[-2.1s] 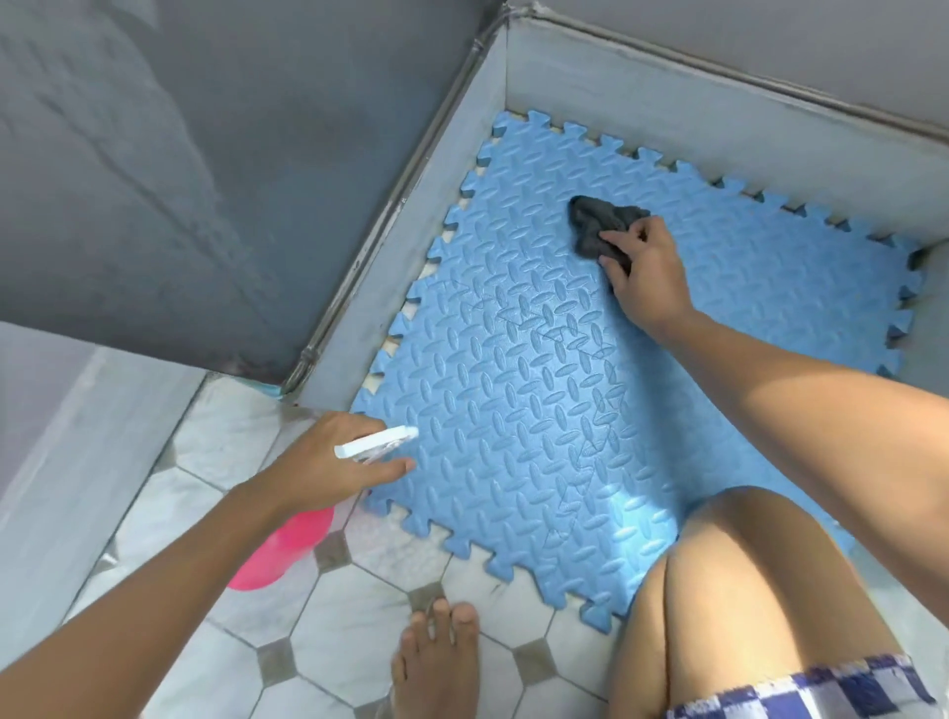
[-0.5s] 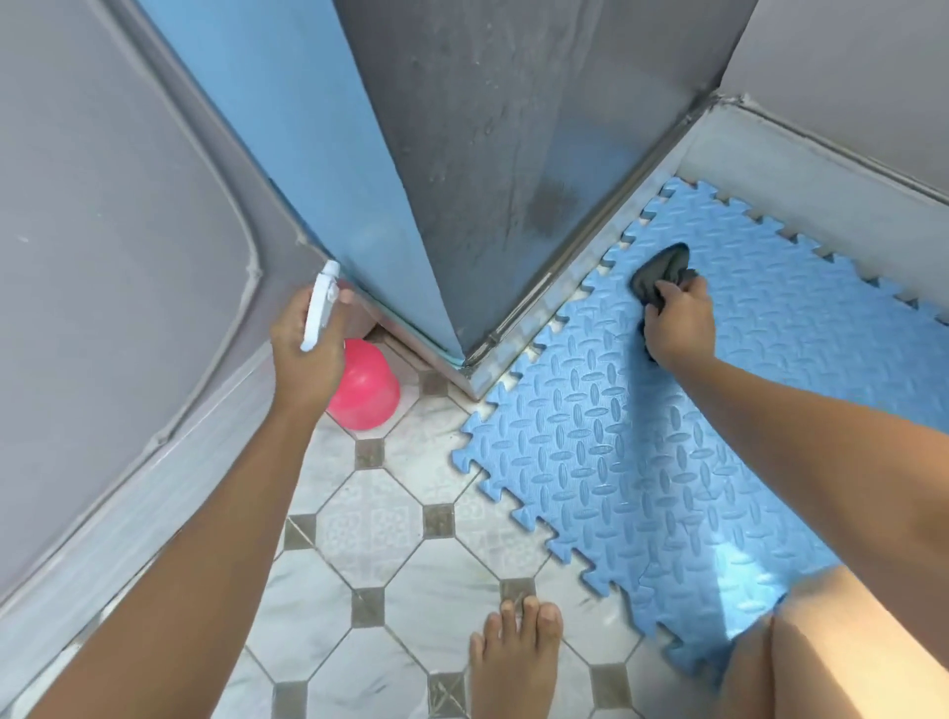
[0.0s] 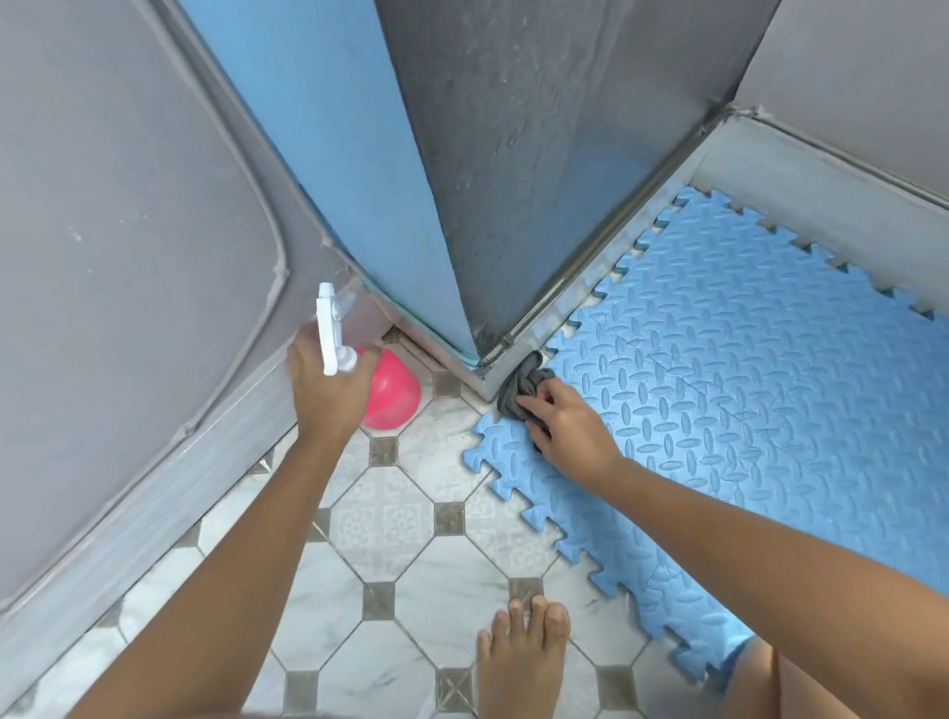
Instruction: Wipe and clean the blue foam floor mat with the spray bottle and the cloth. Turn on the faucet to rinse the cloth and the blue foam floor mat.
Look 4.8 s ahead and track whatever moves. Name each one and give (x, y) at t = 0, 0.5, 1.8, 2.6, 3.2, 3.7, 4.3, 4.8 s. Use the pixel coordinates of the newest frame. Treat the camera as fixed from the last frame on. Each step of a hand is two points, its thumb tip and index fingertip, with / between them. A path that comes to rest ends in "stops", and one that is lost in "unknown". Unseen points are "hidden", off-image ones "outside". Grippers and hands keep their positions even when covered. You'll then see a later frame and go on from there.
pink spray bottle: (377, 381) (357, 382) stops
dark grey and yellow cloth: (523, 388) (594, 377) outside outside outside outside (730, 337) (900, 356)
left hand: (528, 571)/(527, 579) (632, 310)/(613, 333) outside outside outside outside (682, 243)/(671, 230) (650, 301)/(641, 279)
right hand: (535, 425)/(525, 401) (599, 372)/(581, 361) outside outside outside outside (740, 364)/(728, 343) (906, 392)/(912, 364)

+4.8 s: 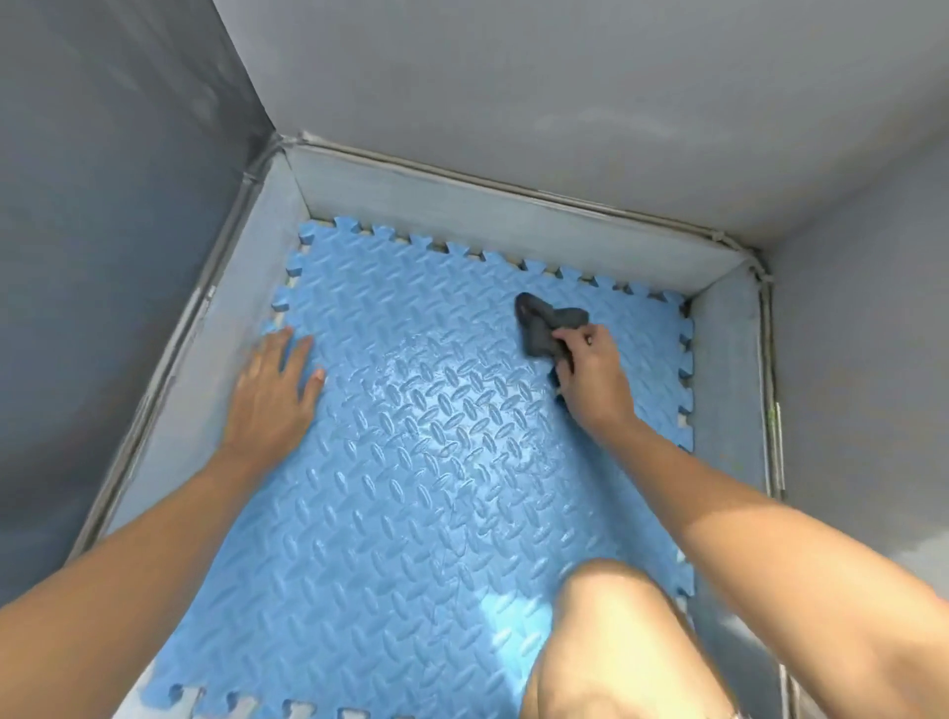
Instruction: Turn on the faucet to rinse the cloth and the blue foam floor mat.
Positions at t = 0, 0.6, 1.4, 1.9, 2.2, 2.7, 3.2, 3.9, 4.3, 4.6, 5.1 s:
dark grey and yellow cloth: (547, 329) (338, 266) (533, 331) (652, 383) (513, 465) (625, 389) (320, 691) (431, 625) (611, 468) (546, 633) (560, 411)
left hand: (316, 372)/(301, 346) (315, 374)/(302, 342) (314, 374)/(300, 342) (313, 374)/(301, 343) (312, 374)/(299, 344) (280, 504)/(272, 463) (247, 537)/(250, 498) (247, 538)/(248, 495) (245, 538)/(247, 497) (247, 535)/(247, 499) (250, 542)/(251, 499)
right hand: (563, 360)/(558, 332) (357, 310)/(345, 287) (532, 368)/(530, 346) (667, 416)/(663, 392) (551, 508)/(530, 496) (645, 427)/(638, 396) (370, 686)/(357, 686) (479, 636)/(464, 630) (645, 506)/(628, 487) (609, 675)/(584, 657) (548, 443)/(557, 418)

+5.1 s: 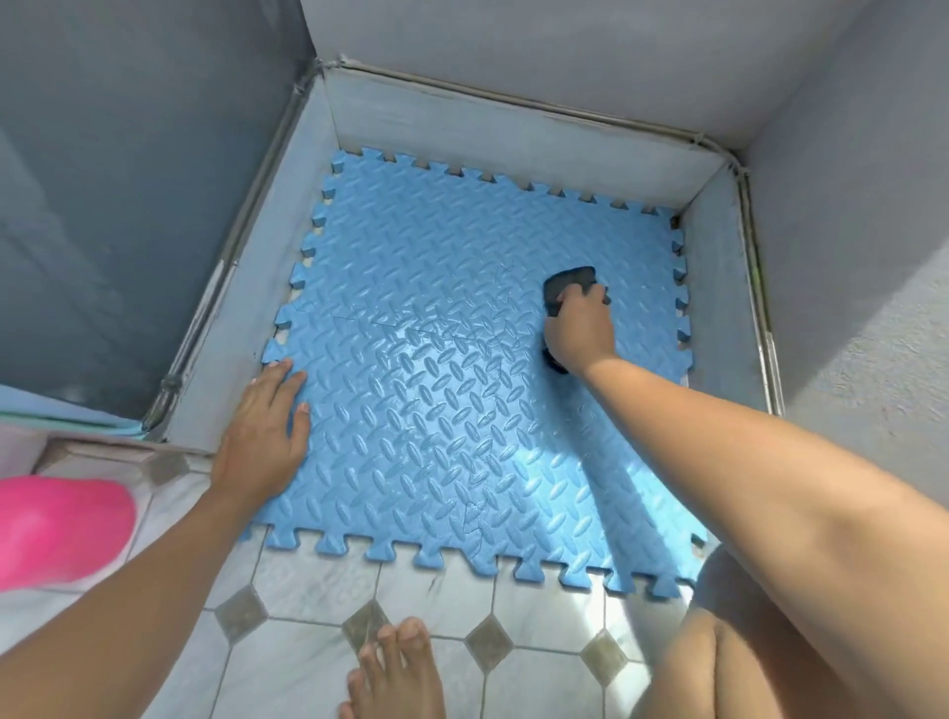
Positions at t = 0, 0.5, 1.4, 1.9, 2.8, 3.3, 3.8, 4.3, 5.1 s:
pink spray bottle: (52, 531) (52, 531) (52, 531) (52, 531) (52, 531) (52, 531) (52, 531) (52, 531) (16, 513)
dark grey and yellow cloth: (568, 297) (415, 286) (552, 260) (485, 176) (534, 200) (512, 261) (192, 302) (533, 290) hidden
left hand: (301, 406)/(296, 378) (301, 404)/(299, 377) (355, 326)/(331, 301) (362, 312)/(340, 282) (367, 312)/(340, 281) (305, 429)/(296, 397) (297, 430)/(290, 396) (297, 429)/(291, 397) (30, 511)/outside
right hand: (559, 324)/(566, 306) (489, 323)/(481, 295) (587, 287)/(597, 252) (501, 207)/(523, 195) (559, 236)/(564, 222) (567, 287)/(559, 258) (389, 352)/(372, 323) (571, 315)/(570, 293) (214, 492)/(192, 472)

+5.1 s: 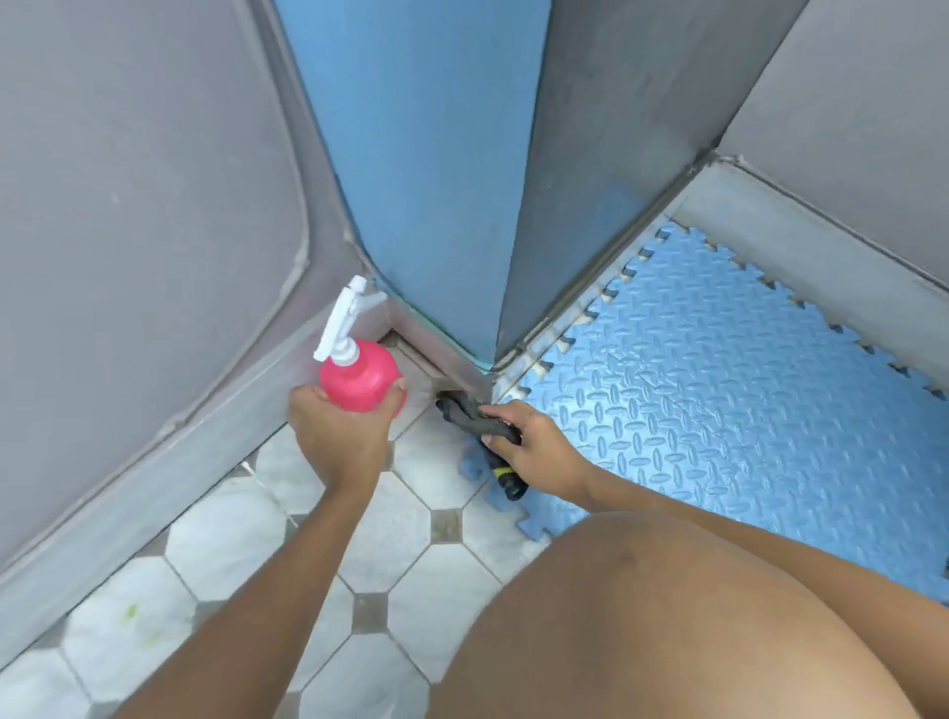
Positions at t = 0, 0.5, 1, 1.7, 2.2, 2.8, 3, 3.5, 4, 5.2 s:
blue foam floor mat: (727, 445) (727, 445) (727, 445) (727, 445) (739, 453) (780, 433) (767, 395) (759, 327) (711, 341) (714, 340)
pink spray bottle: (359, 371) (327, 406) (330, 414) (382, 420) stops
dark grey and yellow cloth: (483, 431) (392, 376) (393, 377) (412, 376) stops
left hand: (402, 384)/(335, 398) (349, 409)/(287, 394) (376, 407)/(345, 426) (531, 428)/(492, 435) (600, 340)/(576, 355) (674, 264)/(620, 258) (700, 184)/(627, 171) (756, 20)/(641, 47) outside/(578, 137) (695, 121)/(578, 163)
right hand: (490, 436)/(480, 412) (403, 378)/(397, 354) (464, 409)/(431, 393) (619, 379)/(588, 371) (725, 288)/(690, 279) outside outside outside (815, 46)/(815, 52) (744, 213)/(783, 152)

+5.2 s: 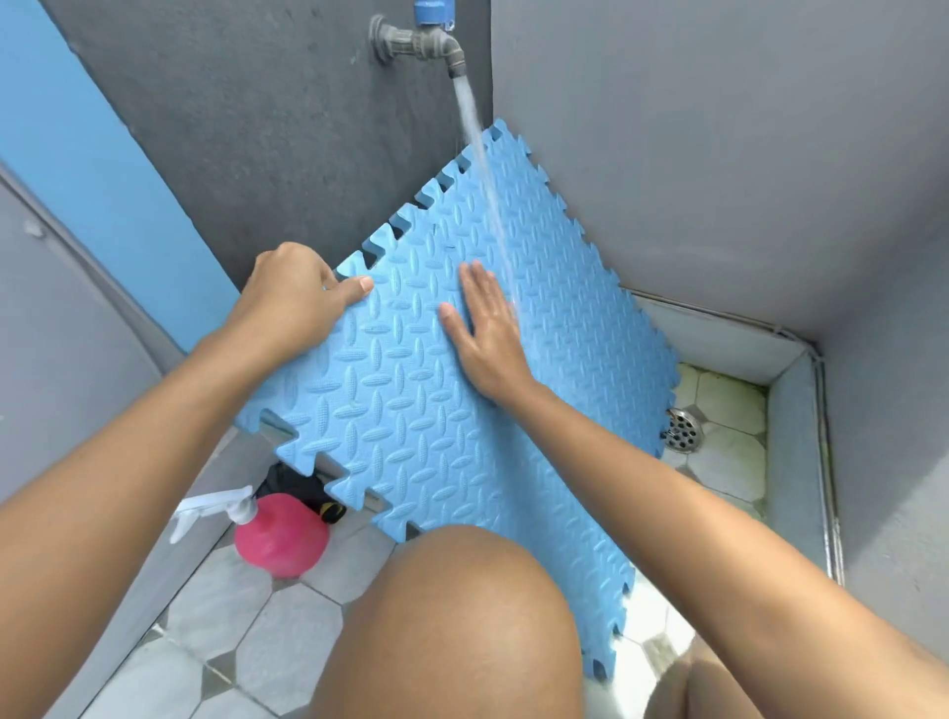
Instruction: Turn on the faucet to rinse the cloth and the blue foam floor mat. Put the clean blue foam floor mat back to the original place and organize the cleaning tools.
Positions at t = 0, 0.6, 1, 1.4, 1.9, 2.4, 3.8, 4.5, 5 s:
blue foam floor mat: (489, 385) (483, 385) (491, 383) (502, 375) (505, 368) (560, 385) hidden outside outside
blue faucet handle: (434, 10) (434, 10) (434, 10) (434, 10) outside (448, 9) stops
left hand: (369, 276)/(320, 310) (368, 270)/(350, 303) (368, 270)/(349, 306) (367, 273)/(340, 312) (370, 266)/(346, 303) (397, 177)/(341, 228) unknown
right hand: (445, 308)/(466, 267) (496, 184)/(513, 183) (524, 294)/(538, 277) (552, 195)/(545, 234) outside/(498, 15) outside/(540, 33) unknown

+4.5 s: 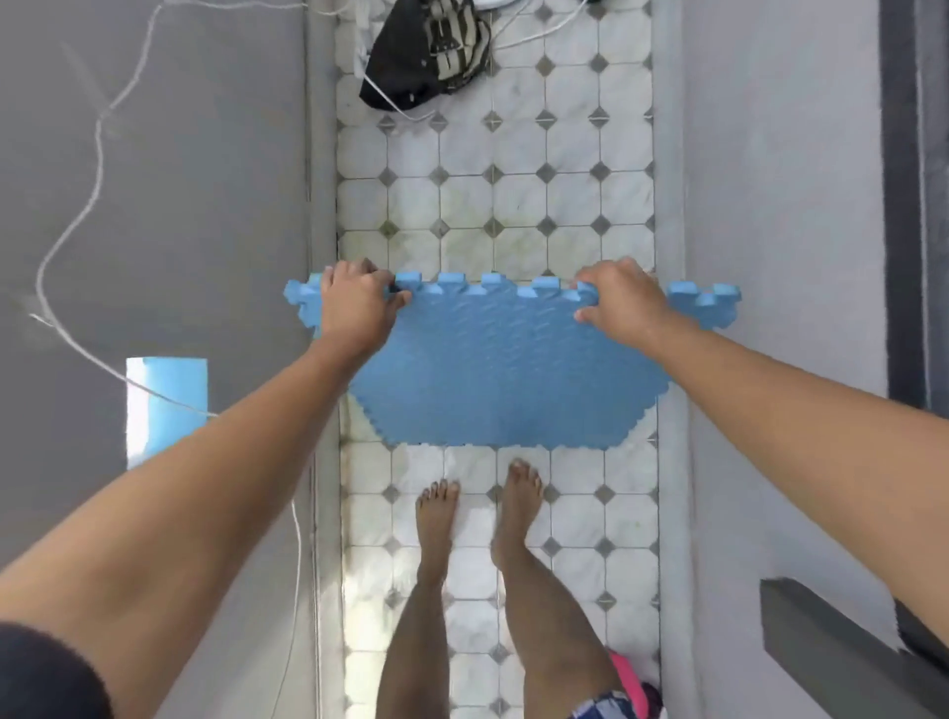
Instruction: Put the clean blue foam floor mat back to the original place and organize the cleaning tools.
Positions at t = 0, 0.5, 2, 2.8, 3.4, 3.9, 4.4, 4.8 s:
blue foam floor mat: (507, 363) (497, 345) (512, 311) (512, 311) (512, 311) (512, 311) hidden hidden
pink spray bottle: (629, 682) (629, 682) (629, 682) (629, 682) (618, 671) outside outside outside
dark grey and yellow cloth: (652, 700) (652, 700) (652, 700) (652, 700) (628, 684) outside outside hidden
left hand: (404, 295)/(387, 299) (416, 256)/(390, 249) (549, 595)/(560, 561) outside outside outside unknown
right hand: (579, 318)/(579, 300) (568, 275)/(572, 255) (609, 656)/(606, 653) outside (540, 690)/(553, 693) outside outside unknown

